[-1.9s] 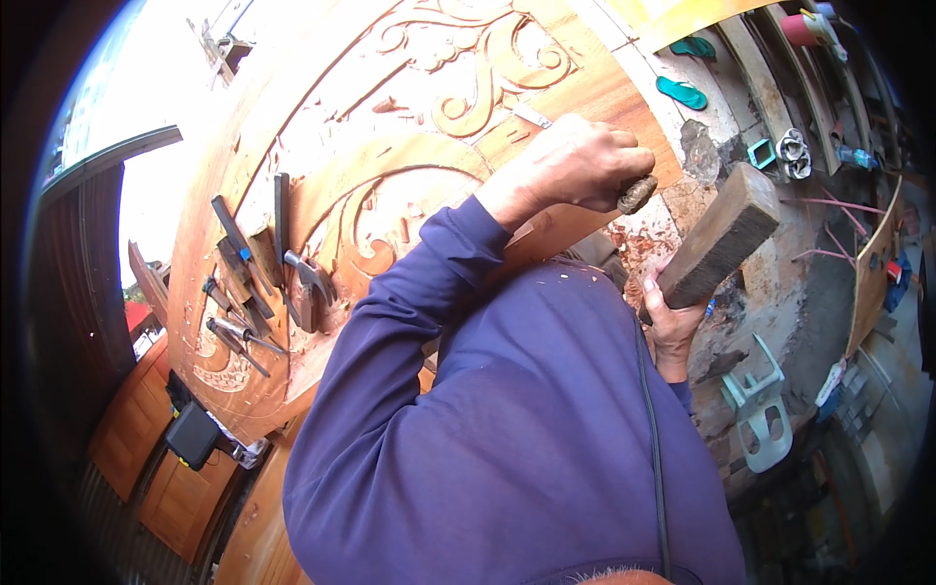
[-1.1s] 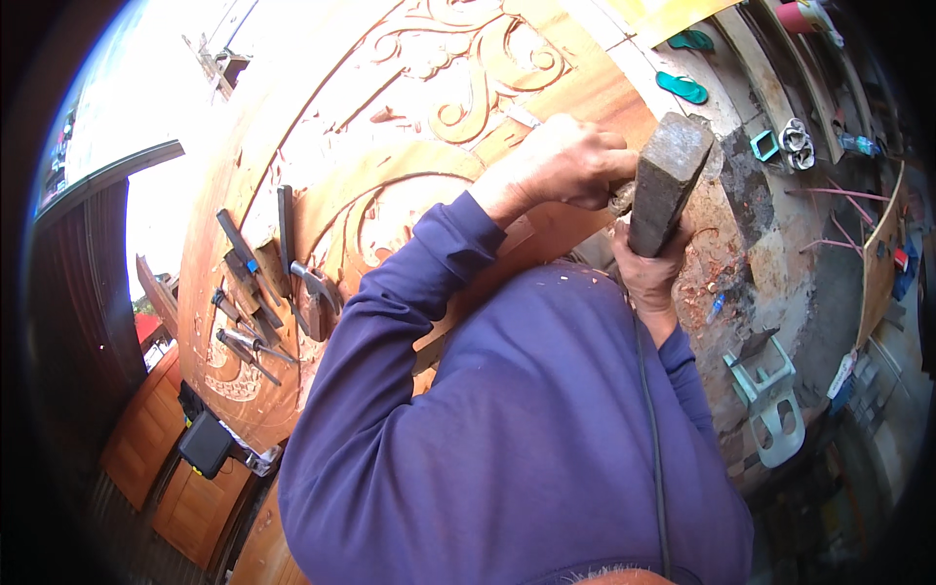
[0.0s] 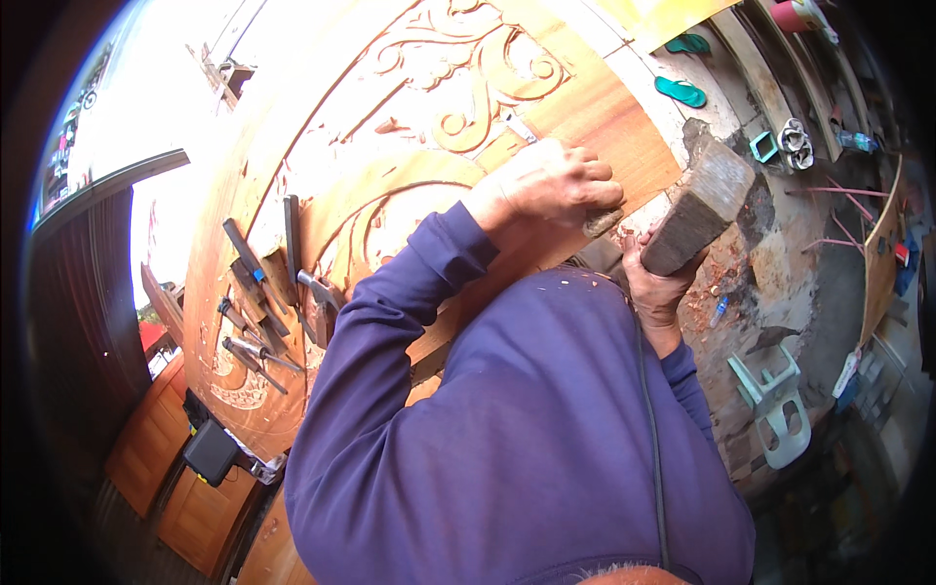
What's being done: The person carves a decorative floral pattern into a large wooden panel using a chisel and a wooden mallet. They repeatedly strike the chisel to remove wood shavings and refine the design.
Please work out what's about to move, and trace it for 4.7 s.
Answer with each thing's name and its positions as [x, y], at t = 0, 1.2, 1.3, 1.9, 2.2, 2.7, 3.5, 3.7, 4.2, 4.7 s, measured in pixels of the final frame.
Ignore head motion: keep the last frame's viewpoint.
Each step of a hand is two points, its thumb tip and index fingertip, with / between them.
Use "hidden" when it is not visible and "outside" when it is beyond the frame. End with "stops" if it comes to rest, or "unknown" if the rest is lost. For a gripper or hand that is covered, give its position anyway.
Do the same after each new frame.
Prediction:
wooden-handled chisel: [563, 175] [577, 129] [575, 126] [583, 152] [577, 143] [561, 170] [549, 211] [546, 213] [544, 193] [540, 188]
wooden block mallet: [696, 212] [711, 153] [678, 135] [716, 150] [744, 159] [651, 137] [698, 263] [683, 269] [664, 281] [576, 282]
left hand: [592, 205]/[607, 197] [615, 129]/[621, 122] [615, 124]/[618, 117] [629, 162]/[625, 155] [610, 151]/[618, 143] [585, 142]/[569, 148] [597, 258]/[590, 249] [588, 255]/[579, 245] [589, 237]/[577, 222] [583, 231]/[573, 221]
right hand: [630, 244]/[677, 220] [639, 206]/[679, 166] [638, 203]/[677, 160] [658, 210]/[694, 180] [665, 215]/[703, 178] [640, 202]/[678, 148] [624, 296]/[670, 267] [626, 315]/[670, 291] [618, 317]/[668, 291] [597, 284]/[636, 263]

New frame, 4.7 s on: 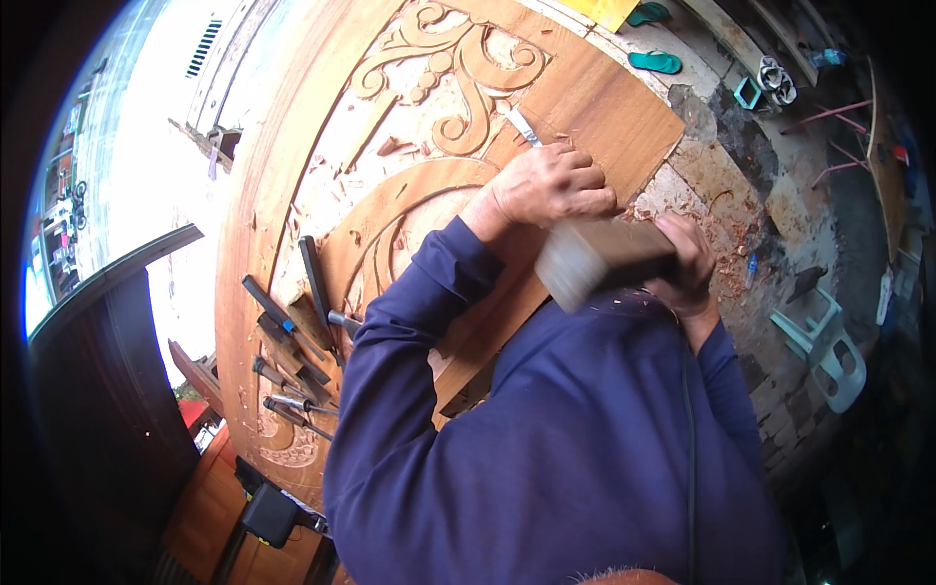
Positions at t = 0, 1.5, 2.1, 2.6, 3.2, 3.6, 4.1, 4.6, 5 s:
wooden-handled chisel: [553, 173] [542, 162] [505, 159] [524, 190] [584, 142] [578, 139] [572, 119] [566, 107] [521, 233]
wooden block mallet: [611, 259] [633, 319] [538, 241] [728, 214] [750, 172] [750, 173] [686, 121] [672, 91] [698, 137]
left hand: [605, 206]/[593, 197] [601, 193]/[575, 178] [549, 196]/[534, 179] [589, 183]/[558, 179] [641, 154]/[623, 147] [626, 150]/[620, 138] [620, 121]/[611, 112] [608, 94]/[603, 93] [577, 202]/[557, 215]
right hand: [633, 258]/[666, 223] [630, 232]/[672, 213] [609, 211]/[605, 176] [659, 229]/[705, 185] [681, 226]/[714, 187] [659, 212]/[680, 184] [659, 189]/[708, 127] [653, 165]/[689, 106] [665, 197]/[706, 144]

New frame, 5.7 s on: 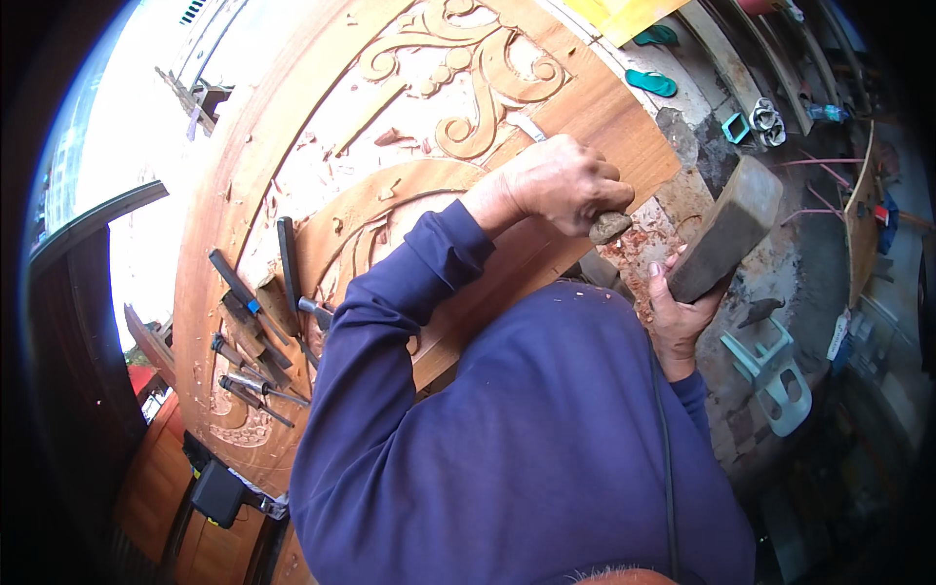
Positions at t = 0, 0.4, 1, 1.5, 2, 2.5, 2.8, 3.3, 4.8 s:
wooden-handled chisel: [570, 178] [564, 176] [558, 179] [538, 183] [487, 177] [515, 206] [443, 54] [508, 66] [429, 205]
wooden block mallet: [725, 234] [658, 273] [635, 300] [571, 295] [579, 246] [704, 189] [702, 188] [731, 148] [651, 93]
left hand: [584, 208]/[610, 201] [590, 210]/[597, 201] [590, 219]/[586, 203] [557, 219]/[558, 200] [521, 222]/[510, 201] [543, 189]/[508, 164] [479, 40]/[470, 39] outside [467, 183]/[454, 192]
right hand: [657, 268]/[705, 245] [622, 262]/[673, 227] [615, 258]/[661, 235] [598, 288]/[632, 223] [608, 252]/[637, 217] [645, 235]/[709, 204] [650, 233]/[703, 193] [690, 203]/[745, 153] [646, 141]/[647, 83]

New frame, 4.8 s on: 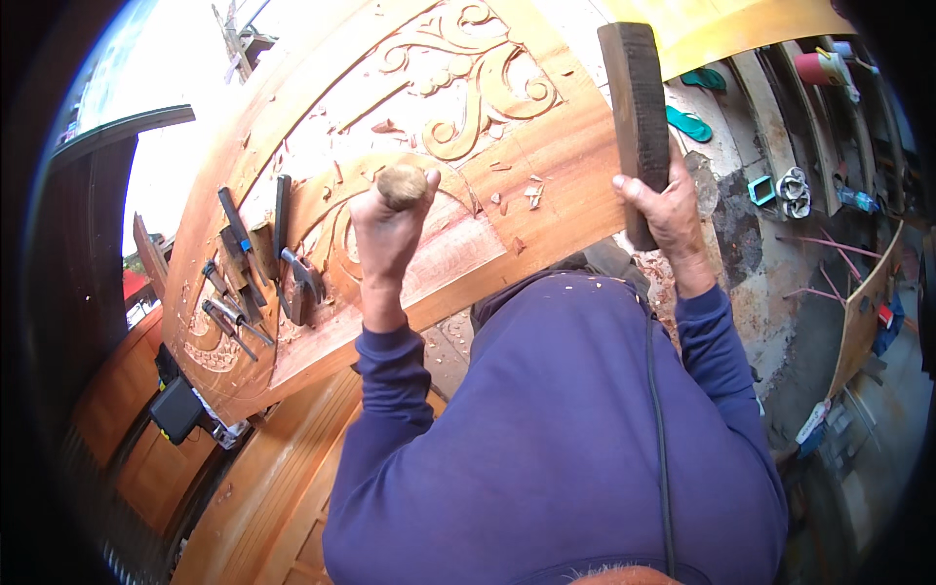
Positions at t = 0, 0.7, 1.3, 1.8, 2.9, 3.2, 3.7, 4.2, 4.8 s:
wooden-handled chisel: [399, 193] [424, 239] [444, 244] [454, 244] [436, 247] [444, 243] [445, 247] [439, 242] [439, 242]
wooden block mallet: [639, 129] [631, 122] [647, 122] [663, 129] [650, 129] [643, 126] [643, 127] [654, 129] [662, 134]
left hand: [438, 181]/[425, 187] [452, 229]/[398, 204] [474, 236]/[415, 195] [472, 244]/[434, 193] [471, 238]/[415, 201] [465, 237]/[416, 209] [463, 243]/[419, 217] [460, 235]/[419, 202] [461, 242]/[424, 197]
right hand: [621, 175]/[640, 118] [614, 163]/[619, 127] [629, 146]/[637, 121] [639, 145]/[655, 126] [628, 152]/[638, 124] [621, 159]/[632, 119] [621, 163]/[633, 123] [631, 157]/[646, 127] [640, 160]/[651, 130]

